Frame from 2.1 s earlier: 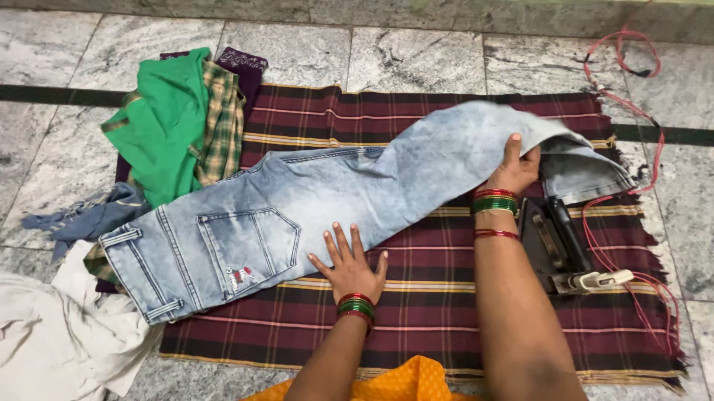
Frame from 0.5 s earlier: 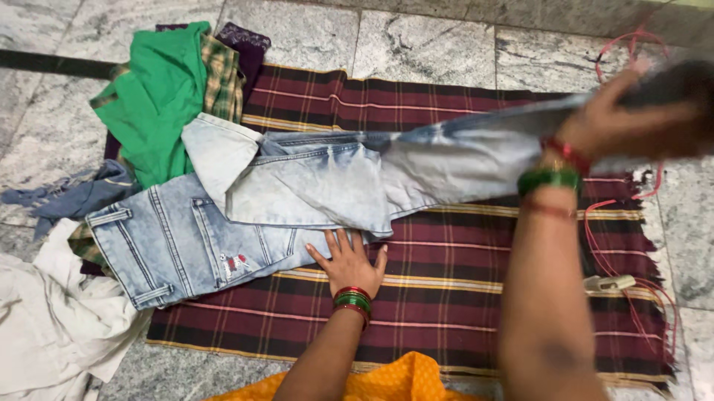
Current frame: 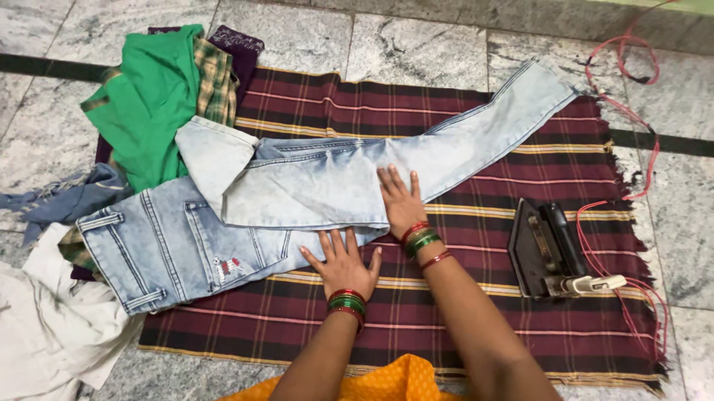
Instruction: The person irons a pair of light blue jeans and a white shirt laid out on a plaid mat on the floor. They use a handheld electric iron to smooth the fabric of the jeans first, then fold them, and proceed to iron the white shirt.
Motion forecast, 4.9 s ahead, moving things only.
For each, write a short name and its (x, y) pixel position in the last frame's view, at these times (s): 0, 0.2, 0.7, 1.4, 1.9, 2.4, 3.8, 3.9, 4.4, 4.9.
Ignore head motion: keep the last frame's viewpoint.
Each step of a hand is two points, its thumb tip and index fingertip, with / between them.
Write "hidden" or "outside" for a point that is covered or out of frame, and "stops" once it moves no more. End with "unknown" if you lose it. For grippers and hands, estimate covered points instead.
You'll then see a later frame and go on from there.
black electric iron with red cord: (549, 250) (549, 250) (542, 239) (469, 193) (405, 169) (407, 186) (430, 157) (418, 171) (442, 168) (435, 183)
right hand: (387, 196)/(387, 168) (430, 168)/(454, 150) (532, 215)/(576, 214) (464, 180)/(491, 178) (385, 147)/(412, 142) (387, 170)/(416, 161) (415, 135)/(443, 131) (401, 157)/(424, 145) (428, 147)/(457, 143) (418, 174)/(439, 156)

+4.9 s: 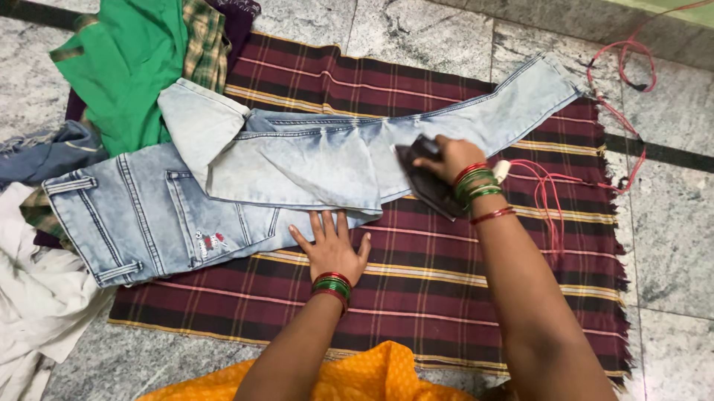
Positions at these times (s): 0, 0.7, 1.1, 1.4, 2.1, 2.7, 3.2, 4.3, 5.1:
light blue jeans: (302, 183) (302, 183) (302, 183) (302, 183) (302, 183) (305, 181) (321, 181) (320, 173) (320, 173)
black electric iron with red cord: (432, 176) (441, 160) (500, 185) (540, 211) stops
left hand: (365, 234)/(337, 211) (367, 235)/(338, 212) (366, 236)/(338, 211) (366, 237)/(337, 211) (303, 196)/(294, 200) (195, 143)/(192, 154) (440, 149)/(431, 137) (370, 261)/(336, 211) (362, 244)/(338, 209)
right hand: (414, 165)/(437, 150) (430, 138)/(458, 140) (491, 161)/(523, 168) (536, 184)/(580, 189) (416, 244)/(445, 217) (418, 245)/(447, 217) (417, 248)/(447, 220) (421, 248)/(448, 219) (424, 247)/(448, 219)

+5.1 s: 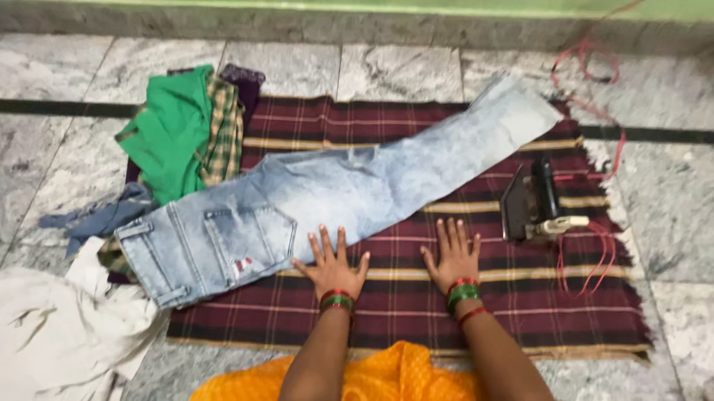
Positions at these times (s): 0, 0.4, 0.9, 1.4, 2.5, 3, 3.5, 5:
black electric iron with red cord: (532, 202) (532, 202) (532, 202) (532, 202) (532, 202) (532, 202) (528, 203) (389, 179)
right hand: (423, 249)/(441, 220) (424, 253)/(441, 224) (422, 251)/(438, 222) (421, 231)/(436, 218) (355, 198)/(358, 169) (381, 202)/(381, 176) (553, 169)/(591, 168) (370, 166)/(394, 158)

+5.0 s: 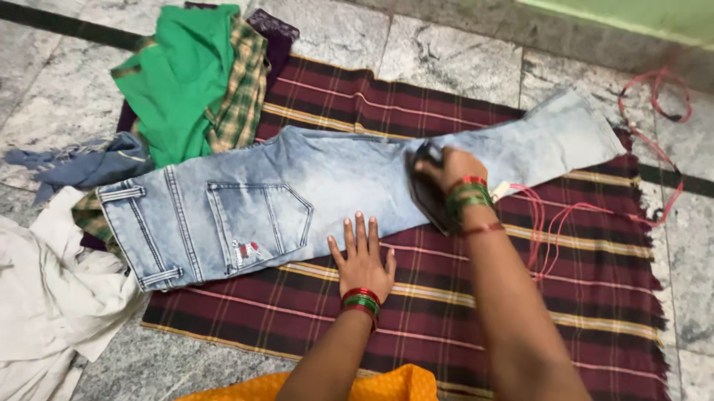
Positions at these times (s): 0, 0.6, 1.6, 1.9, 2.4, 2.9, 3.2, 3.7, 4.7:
black electric iron with red cord: (435, 185) (430, 190) (441, 189) (439, 163) (439, 179) (446, 190) (485, 189) (537, 230) (543, 235)
left hand: (391, 249)/(372, 215) (390, 249)/(370, 215) (390, 245)/(369, 212) (391, 247)/(371, 213) (391, 248)/(371, 214) (390, 248)/(371, 213) (389, 247)/(371, 213) (389, 247)/(369, 213) (217, 175)/(174, 161)
right hand: (415, 165)/(442, 162) (411, 174)/(443, 173) (430, 161)/(460, 173) (423, 138)/(455, 144) (420, 161)/(454, 156) (430, 177)/(458, 165) (478, 159)/(508, 171) (531, 203)/(566, 219) (415, 247)/(441, 219)

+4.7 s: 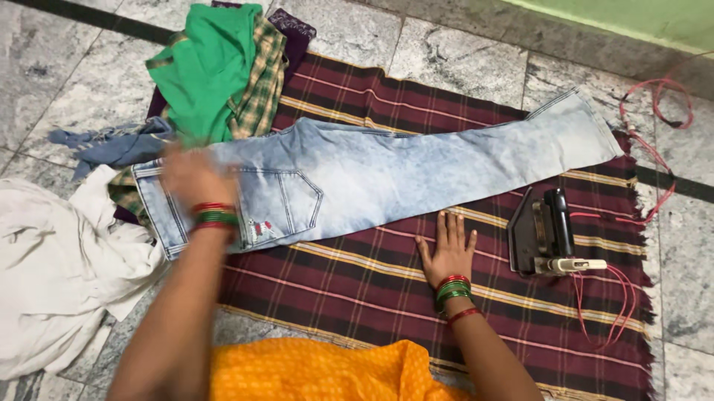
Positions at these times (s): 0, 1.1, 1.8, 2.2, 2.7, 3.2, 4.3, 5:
light blue jeans: (356, 178) (374, 161) (274, 208) stops
black electric iron with red cord: (542, 232) (542, 232) (542, 232) (542, 232) (542, 232) (538, 227) (457, 182) (431, 169)
left hand: (234, 165)/(195, 151) (131, 138)/(105, 120) (383, 218)/(371, 190) (396, 215)/(378, 183) (401, 214)/(380, 182) (406, 218)/(377, 184) (409, 218)/(376, 183) (412, 217)/(369, 184)
right hand: (418, 237)/(444, 211) (420, 239)/(445, 212) (419, 238)/(444, 213) (428, 225)/(454, 202) (451, 165)/(478, 152) (535, 199)/(559, 217) (438, 157)/(466, 163) (407, 148)/(434, 147)

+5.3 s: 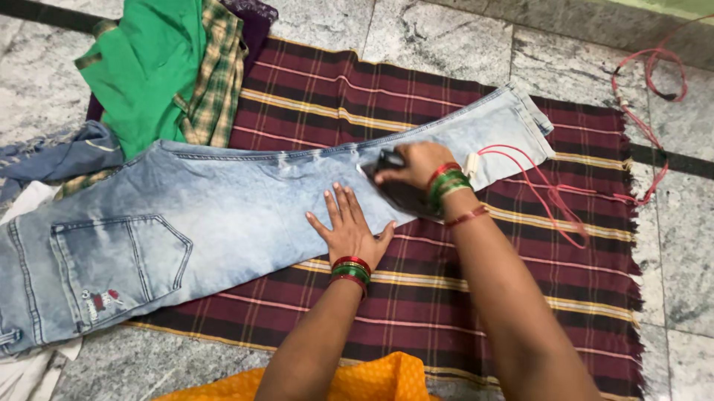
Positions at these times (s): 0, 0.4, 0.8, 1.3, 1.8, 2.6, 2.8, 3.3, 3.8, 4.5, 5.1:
black electric iron with red cord: (402, 183) (411, 167) (412, 191) (424, 165) (441, 186) (453, 186) (472, 159) (489, 153) (499, 165) (487, 173) (361, 214)
left hand: (392, 222)/(343, 187) (389, 221)/(342, 188) (388, 221)/(342, 186) (388, 220)/(342, 187) (388, 220)/(342, 186) (387, 221)/(342, 188) (388, 221)/(343, 188) (387, 221)/(343, 188) (385, 221)/(341, 187) (338, 226)/(317, 196) (337, 227)/(305, 199)
right hand: (376, 183)/(401, 165) (390, 139)/(422, 139) (388, 173)/(419, 168) (403, 142)/(433, 143) (422, 160)/(454, 163) (436, 164)/(468, 163) (459, 129)/(489, 138) (477, 122)/(509, 127) (488, 133)/(519, 142) (475, 143)/(507, 150) (340, 205)/(366, 182)

